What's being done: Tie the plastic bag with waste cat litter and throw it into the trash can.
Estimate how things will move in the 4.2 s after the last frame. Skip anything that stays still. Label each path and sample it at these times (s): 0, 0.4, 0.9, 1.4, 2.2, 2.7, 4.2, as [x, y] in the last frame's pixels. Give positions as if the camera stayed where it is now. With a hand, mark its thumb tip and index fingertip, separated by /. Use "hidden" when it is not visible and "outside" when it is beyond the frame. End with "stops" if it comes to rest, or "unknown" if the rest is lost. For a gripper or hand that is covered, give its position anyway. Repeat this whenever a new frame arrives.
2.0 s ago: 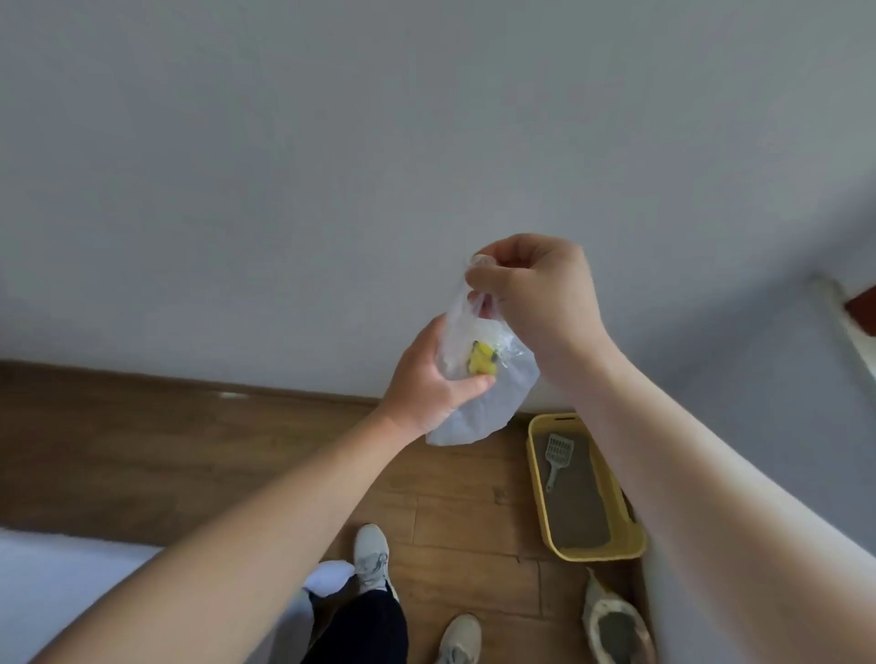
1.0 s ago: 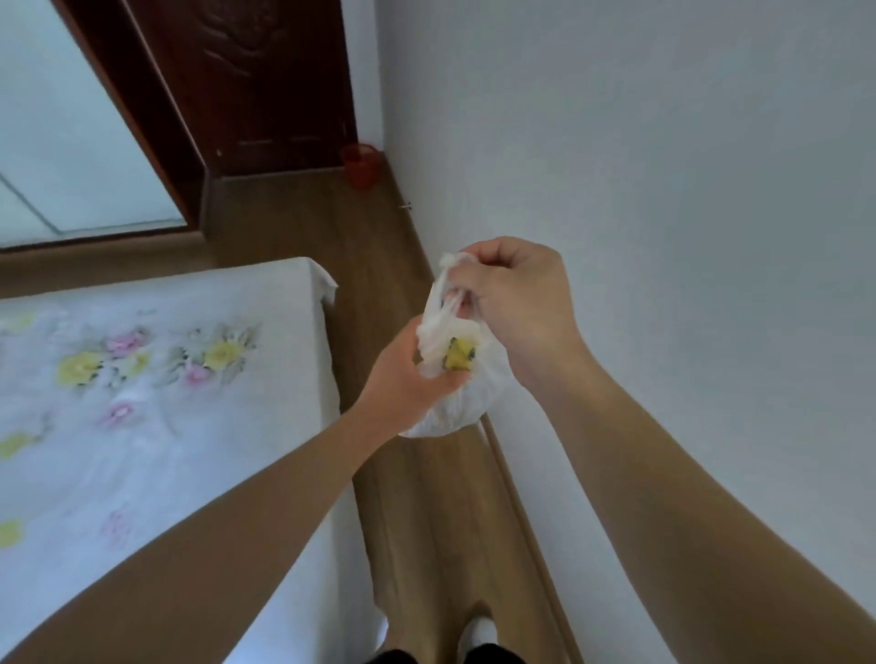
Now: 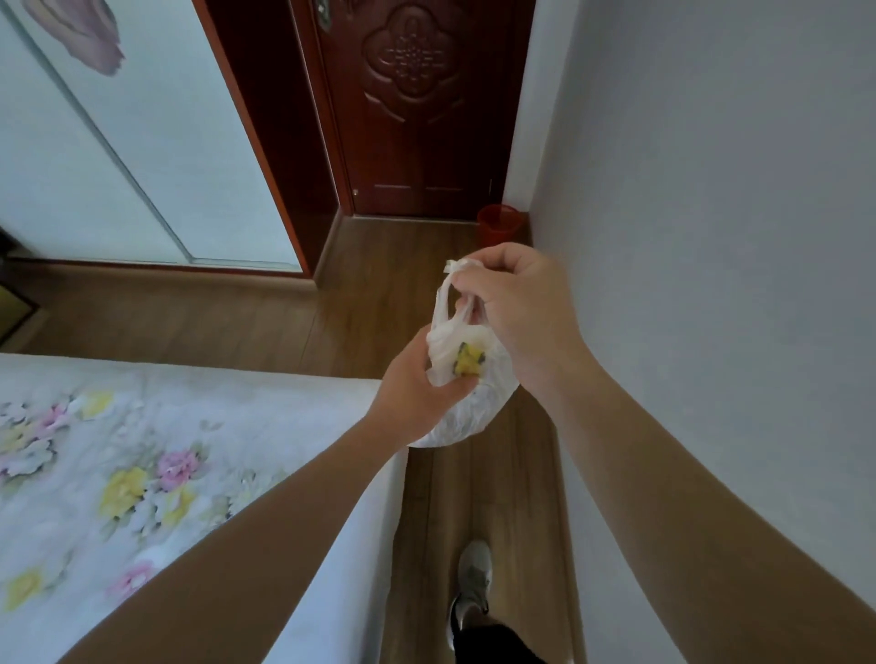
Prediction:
white translucent plastic waste bag: [467, 370] [465, 190] [473, 81] [491, 34] [514, 55] [512, 138] [504, 134]
left hand: [486, 371]/[467, 335] [474, 213]/[460, 186] [480, 110]/[472, 85] [495, 61]/[489, 45] [517, 72]/[521, 67] [510, 151]/[513, 147] [510, 124]/[511, 127]
right hand: [458, 272]/[456, 268] [457, 125]/[455, 122] [474, 40]/[472, 35] [492, 2]/outside [524, 34]/[523, 33] [520, 120]/[519, 119] [518, 124]/[527, 134]

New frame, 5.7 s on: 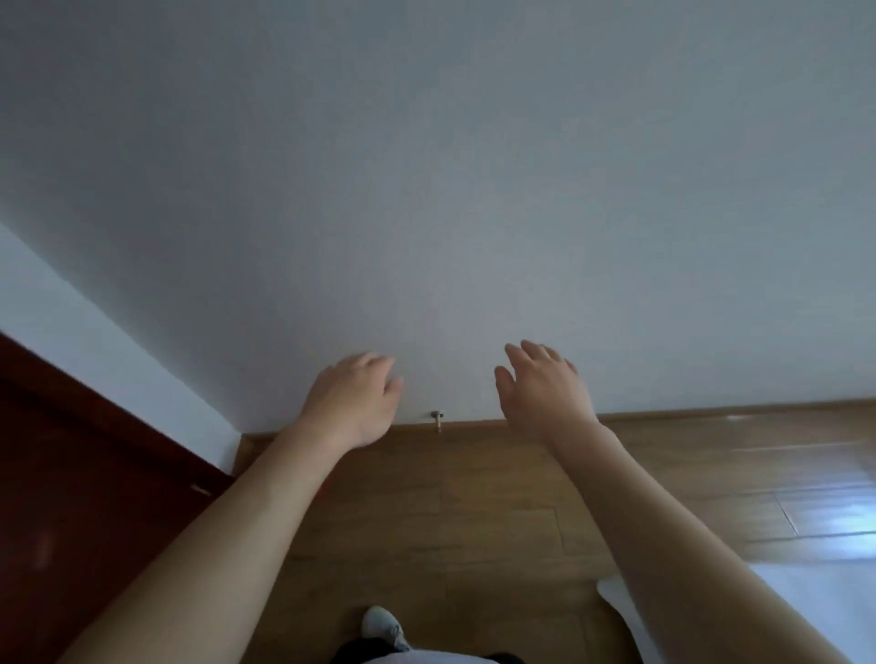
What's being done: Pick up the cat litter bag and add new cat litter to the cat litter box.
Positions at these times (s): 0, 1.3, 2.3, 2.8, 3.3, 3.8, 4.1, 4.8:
left hand: [398, 372]/[390, 360] [856, 348]/[850, 340] outside outside outside outside outside outside
right hand: [503, 368]/[510, 368] outside outside outside outside outside outside outside

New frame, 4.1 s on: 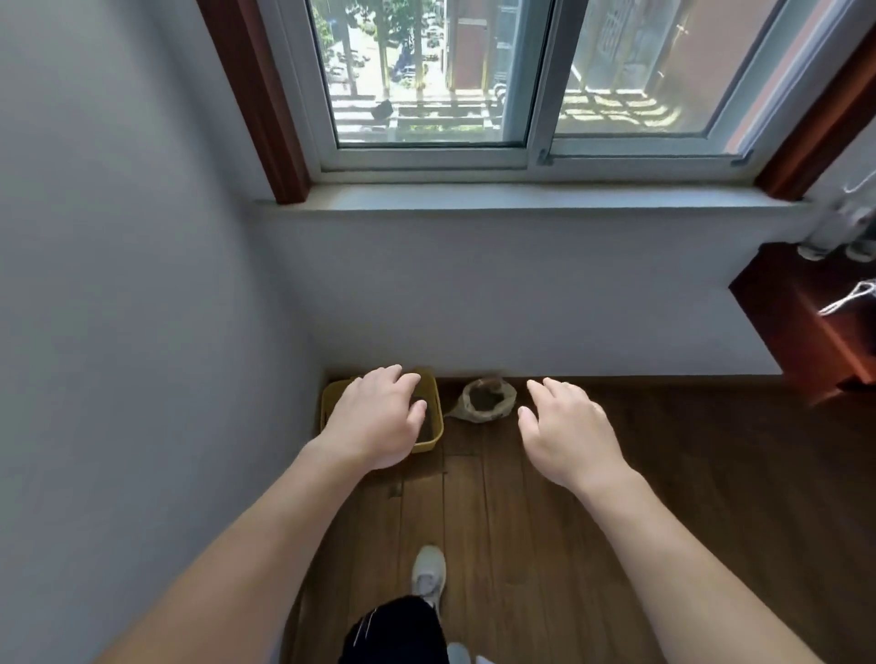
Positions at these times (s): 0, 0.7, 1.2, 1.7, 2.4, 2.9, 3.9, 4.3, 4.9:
open cat litter bag: [485, 401] [485, 401] [485, 401] [485, 401] [486, 399] [485, 398] [482, 376] [459, 385] [446, 386]
left hand: [423, 395]/[418, 371] [466, 290]/[456, 288] [493, 334]/[481, 319] [482, 397]/[476, 380] [490, 420]/[473, 397] [480, 413]/[477, 405] [473, 399]/[469, 395] [451, 407]/[445, 405] [440, 410]/[434, 411]
right hand: [527, 405]/[532, 386] [530, 292]/[532, 291] [532, 324]/[528, 315] [503, 382]/[497, 374] [504, 400]/[499, 391] [508, 403]/[502, 394] [501, 373]/[498, 369] [474, 380]/[470, 378] [451, 380]/[443, 380]

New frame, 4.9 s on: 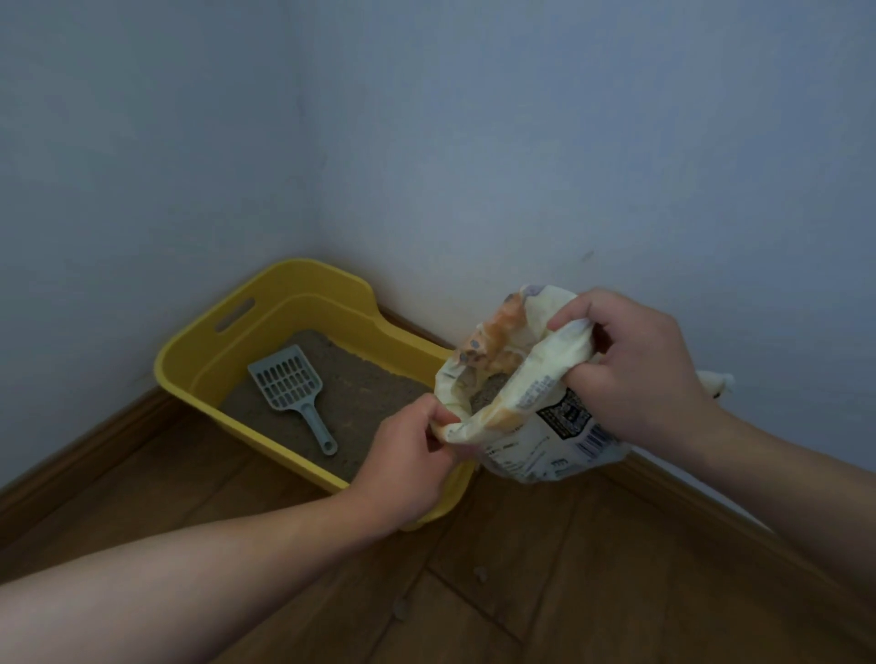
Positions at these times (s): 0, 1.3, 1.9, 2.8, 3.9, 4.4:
open cat litter bag: [537, 390] [494, 386] [492, 388] [496, 387] [570, 411] [616, 433]
left hand: [478, 442]/[460, 432] [442, 434]/[438, 419] [441, 435]/[438, 417] [441, 432]/[441, 414] [480, 439]/[479, 438] [509, 445]/[513, 446]
right hand: [572, 363]/[547, 335] [460, 327]/[439, 286] [452, 326]/[432, 288] [463, 325]/[445, 293] [603, 373]/[609, 344] [665, 407]/[683, 384]

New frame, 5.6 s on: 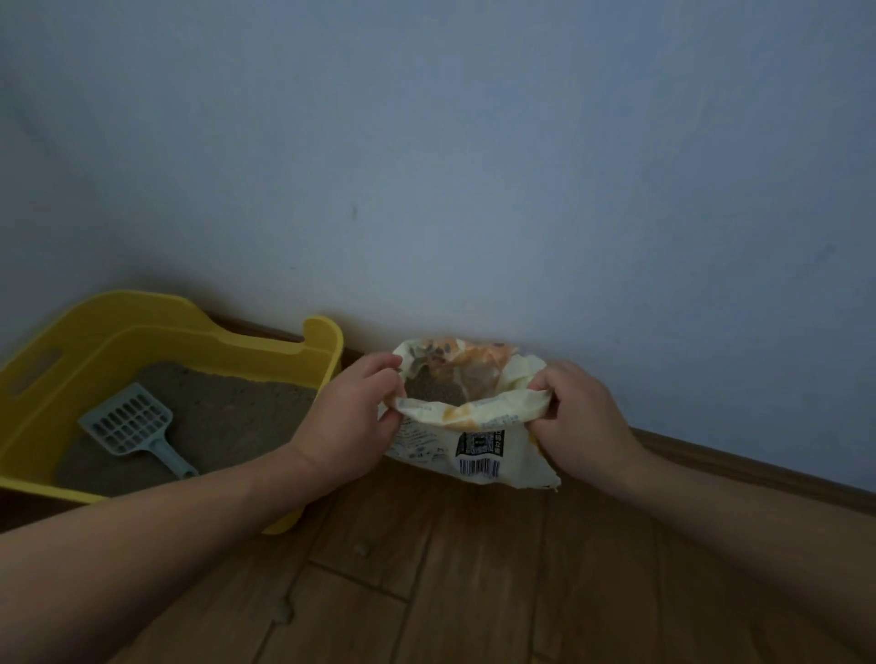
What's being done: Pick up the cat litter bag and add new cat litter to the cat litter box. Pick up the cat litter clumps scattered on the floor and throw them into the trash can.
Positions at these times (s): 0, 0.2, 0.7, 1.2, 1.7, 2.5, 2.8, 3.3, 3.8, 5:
open cat litter bag: [469, 411] [470, 422] [469, 444] [468, 464] [469, 455] [461, 456] stops
left hand: [399, 413]/[402, 410] [407, 432]/[411, 427] [416, 464]/[419, 456] [401, 492]/[424, 485] [411, 492]/[424, 467] [405, 477]/[406, 428] [341, 442]/[336, 401] [109, 279]/[128, 251] unknown
right hand: [532, 412]/[530, 403] [526, 434]/[526, 427] [530, 468]/[531, 462] [527, 503]/[523, 481] [513, 504]/[520, 474] [497, 481]/[500, 449] [414, 453]/[416, 417] [239, 294]/[251, 254] unknown

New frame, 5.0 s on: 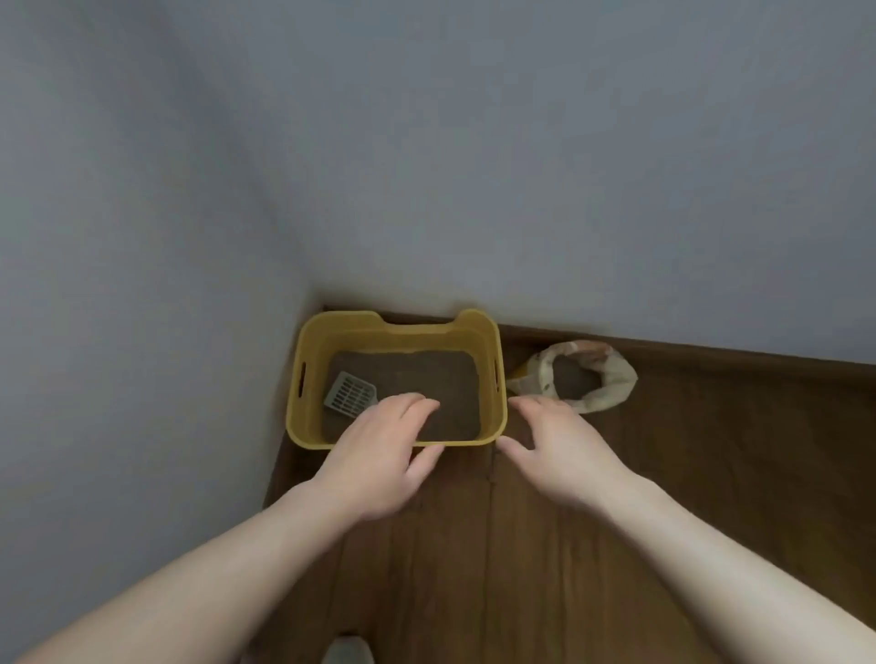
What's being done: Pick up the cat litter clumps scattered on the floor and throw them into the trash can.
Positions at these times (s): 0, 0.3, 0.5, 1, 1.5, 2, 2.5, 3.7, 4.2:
gray litter clump: [492, 480] [492, 480] [492, 480] [492, 480] [489, 474] [486, 469] [429, 480] [401, 493] [387, 494]
small gray litter clump: [523, 442] [523, 442] [523, 442] [523, 442] [523, 442] [516, 452] [465, 483] [422, 501] [420, 501]
left hand: [445, 441]/[441, 393] [447, 486]/[448, 451] [452, 489]/[456, 456] [480, 482]/[482, 457] [505, 485]/[509, 469] [500, 477]/[497, 471] [440, 484]/[438, 479] [407, 500]/[412, 486] [397, 504]/[400, 490]
right hand: [493, 431]/[506, 390] [484, 482]/[494, 443] [475, 487]/[485, 451] [506, 484]/[516, 460] [520, 452]/[523, 432] [513, 455]/[515, 447] [460, 489]/[460, 482] [409, 514]/[412, 493] [412, 504]/[414, 497]

